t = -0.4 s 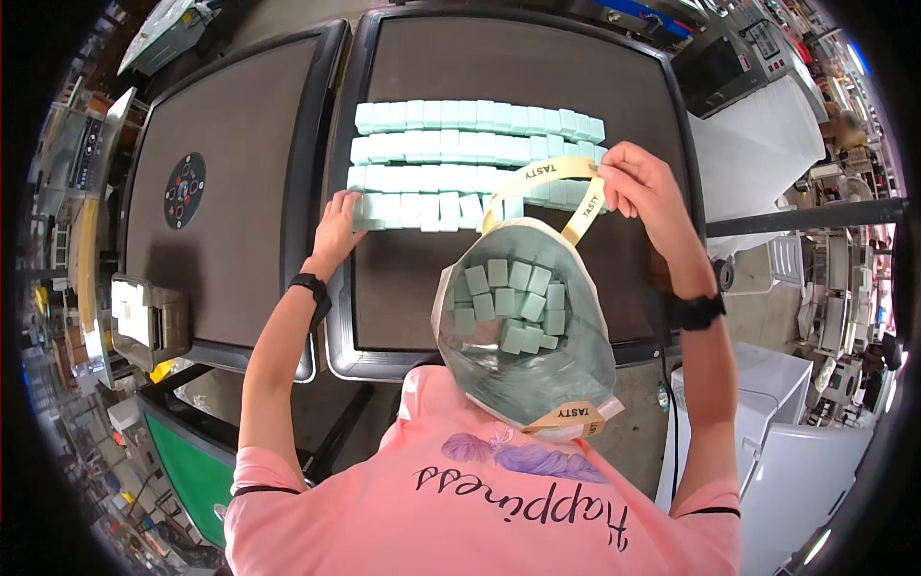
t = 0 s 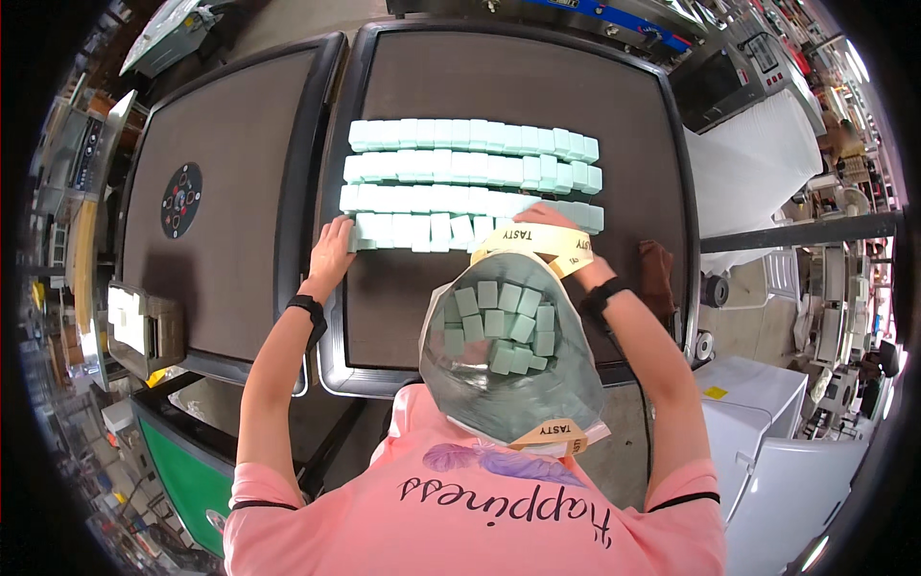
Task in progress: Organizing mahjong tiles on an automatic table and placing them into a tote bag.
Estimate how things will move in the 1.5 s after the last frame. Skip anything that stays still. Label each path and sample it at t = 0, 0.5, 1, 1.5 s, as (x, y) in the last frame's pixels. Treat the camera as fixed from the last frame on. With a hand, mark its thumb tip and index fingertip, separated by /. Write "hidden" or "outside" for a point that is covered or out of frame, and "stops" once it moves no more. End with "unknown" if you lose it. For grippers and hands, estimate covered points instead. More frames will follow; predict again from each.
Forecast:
small stack of mint mahjong tiles: (361, 232) (364, 229) (337, 255) (523, 370)
left hand: (351, 253)/(352, 221) (347, 248)/(351, 222) (336, 266)/(327, 233) (479, 368)/(495, 332)
right hand: (525, 237)/(521, 220) (500, 245)/(500, 229) (499, 238)/(499, 228) (571, 274)/(584, 249)

